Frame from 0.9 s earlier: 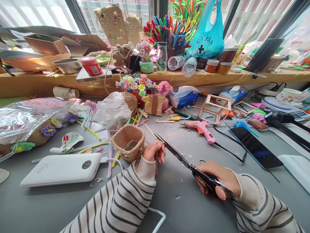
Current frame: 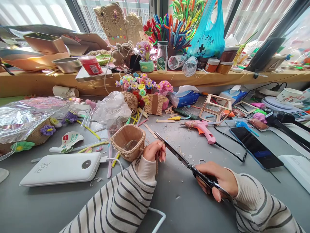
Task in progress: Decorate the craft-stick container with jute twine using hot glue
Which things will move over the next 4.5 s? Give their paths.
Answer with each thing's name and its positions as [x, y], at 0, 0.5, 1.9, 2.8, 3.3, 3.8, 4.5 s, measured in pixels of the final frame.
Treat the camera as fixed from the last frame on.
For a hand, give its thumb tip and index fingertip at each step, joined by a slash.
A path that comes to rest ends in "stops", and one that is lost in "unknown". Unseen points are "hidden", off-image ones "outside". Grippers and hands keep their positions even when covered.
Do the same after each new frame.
black-handled scissors: [189, 166] [191, 160] [173, 132] stops
craft-stick container: [128, 142] [128, 142] [128, 142] [128, 142] [128, 142] [129, 141] [152, 142]
piece of jute twine: [157, 163] [159, 162] [177, 154] [179, 153] [180, 157] [166, 151] [161, 134]
left hand: [164, 143]/[164, 150] [168, 142]/[169, 149] [179, 151]/[176, 154] [179, 153]/[179, 154] [181, 163]/[176, 144] [138, 139]/[134, 143] [151, 132]/[153, 132]
right hand: [218, 202]/[207, 187] [207, 189]/[206, 180] [179, 151]/[175, 149] [180, 149]/[178, 147] [185, 144]/[182, 148] [186, 141]/[183, 144] [164, 134]/[166, 134]

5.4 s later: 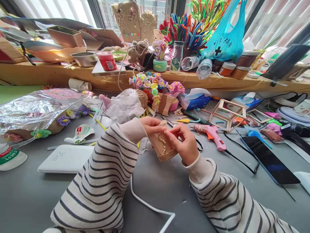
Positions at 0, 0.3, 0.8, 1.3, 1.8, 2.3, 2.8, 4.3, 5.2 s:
craft-stick container: [163, 142] [163, 142] [162, 137] [161, 133] [159, 138] [159, 144] stops
piece of jute twine: [165, 133] [165, 133] [168, 133] [169, 128] [166, 132] [167, 131] [165, 136] stops
left hand: [168, 131]/[165, 134] [171, 133]/[165, 133] [166, 127]/[161, 130] [157, 122]/[159, 122] [157, 128]/[157, 130] [164, 130]/[160, 137] [164, 127]/[159, 136] [165, 133]/[163, 136] [164, 132]/[160, 138]
right hand: [167, 133]/[169, 135] [167, 132]/[170, 135] [172, 137]/[171, 130] [182, 132]/[181, 128] [176, 136]/[175, 133] [172, 134]/[172, 134] [168, 138]/[169, 138] stops

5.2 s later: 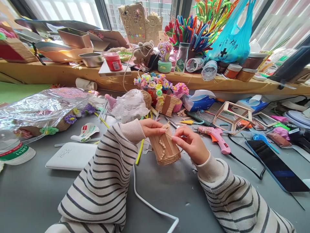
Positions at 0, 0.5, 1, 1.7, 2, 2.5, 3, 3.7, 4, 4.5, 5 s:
craft-stick container: [164, 145] [165, 145] [165, 146] [165, 147] [165, 147] [164, 147] [165, 147] [165, 153] [166, 156] [160, 156] [169, 163]
piece of jute twine: [170, 135] [171, 136] [171, 135] [170, 137] [171, 136] [169, 137] [169, 137] [173, 138] [175, 138] stops
left hand: [169, 133]/[164, 139] [169, 127]/[167, 136] [170, 130]/[168, 137] [169, 134]/[167, 139] [169, 130]/[167, 139] [169, 134]/[167, 139] [169, 133]/[167, 139] [170, 139]/[166, 144] [171, 143]/[170, 147] [165, 141]/[162, 147] [177, 153]/[161, 152]
right hand: [173, 138]/[175, 140] [175, 139]/[177, 141] [174, 139]/[176, 141] [173, 140]/[175, 142] [174, 140]/[176, 142] [173, 139]/[175, 142] [173, 140]/[174, 141] [175, 138]/[176, 138] [176, 136]/[177, 138] [180, 138]/[181, 137] [179, 135]/[181, 132]

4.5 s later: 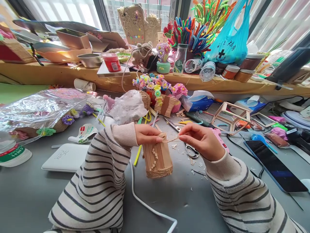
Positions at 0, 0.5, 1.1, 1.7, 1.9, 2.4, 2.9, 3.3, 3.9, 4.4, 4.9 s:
craft-stick container: [158, 157] [167, 164] [168, 165] [175, 143] [168, 146] [162, 148] [160, 146] [161, 146] [163, 145] [162, 145] [163, 139]
piece of jute twine: [172, 140] [174, 141] [174, 140] [178, 123] [174, 129] [168, 134] [168, 134] [168, 133] [169, 133] [169, 133] [169, 129]
left hand: [163, 141]/[160, 147] [175, 153]/[160, 153] [176, 154]/[161, 153] [174, 130]/[177, 133] [170, 133]/[172, 137] [168, 128]/[165, 138] [167, 128]/[163, 136] [165, 124]/[163, 135] [167, 128]/[165, 136] [166, 132]/[167, 135] [163, 125]/[166, 126]
right hand: [179, 138]/[180, 137] [177, 135]/[179, 133] [174, 133]/[176, 132] [186, 126]/[186, 122] [182, 130]/[179, 129] [175, 135]/[175, 136] [174, 134]/[174, 136] [174, 134]/[175, 138] [175, 133]/[177, 138] [175, 134]/[176, 139] [178, 133]/[177, 135]

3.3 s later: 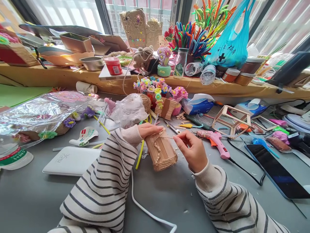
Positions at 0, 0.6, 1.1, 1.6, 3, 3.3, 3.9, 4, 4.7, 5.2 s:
craft-stick container: [161, 150] [163, 149] [163, 149] [163, 143] [164, 130] [164, 135] [158, 138] [158, 137] [145, 139] [151, 133]
piece of jute twine: [168, 137] [169, 137] [169, 138] [170, 134] [171, 125] [171, 129] [163, 130] [163, 129] [151, 134] [159, 125]
left hand: [166, 129]/[164, 139] [167, 133]/[165, 140] [167, 137]/[168, 139] [164, 130]/[166, 130] [156, 121]/[159, 123] [154, 125]/[157, 128] [142, 122]/[147, 126] [141, 120]/[148, 123] [118, 122]/[129, 130] [146, 118]/[150, 121]
right hand: [174, 138]/[176, 142] [175, 138]/[177, 143] [175, 139]/[177, 143] [178, 138]/[178, 140] [188, 132]/[186, 130] [188, 134]/[185, 133] [186, 142]/[181, 138] [185, 141]/[179, 135] [183, 161]/[173, 142] [167, 159]/[169, 133]

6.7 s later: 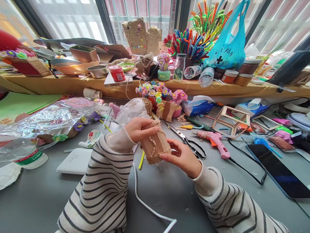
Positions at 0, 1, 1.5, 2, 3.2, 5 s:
craft-stick container: [155, 142] [157, 140] [157, 140] [156, 140] [155, 139] [154, 150]
piece of jute twine: [161, 133] [163, 137] [163, 137] [163, 134] [163, 134] [169, 162]
left hand: [161, 129]/[159, 134] [152, 134]/[153, 136] [152, 133]/[153, 136] [154, 130]/[155, 134] [155, 130]/[157, 133] unknown
right hand: [160, 157]/[162, 141] [159, 167]/[172, 139] [159, 167]/[171, 140] [161, 165]/[170, 137] [161, 163]/[169, 138] [161, 188]/[196, 138]

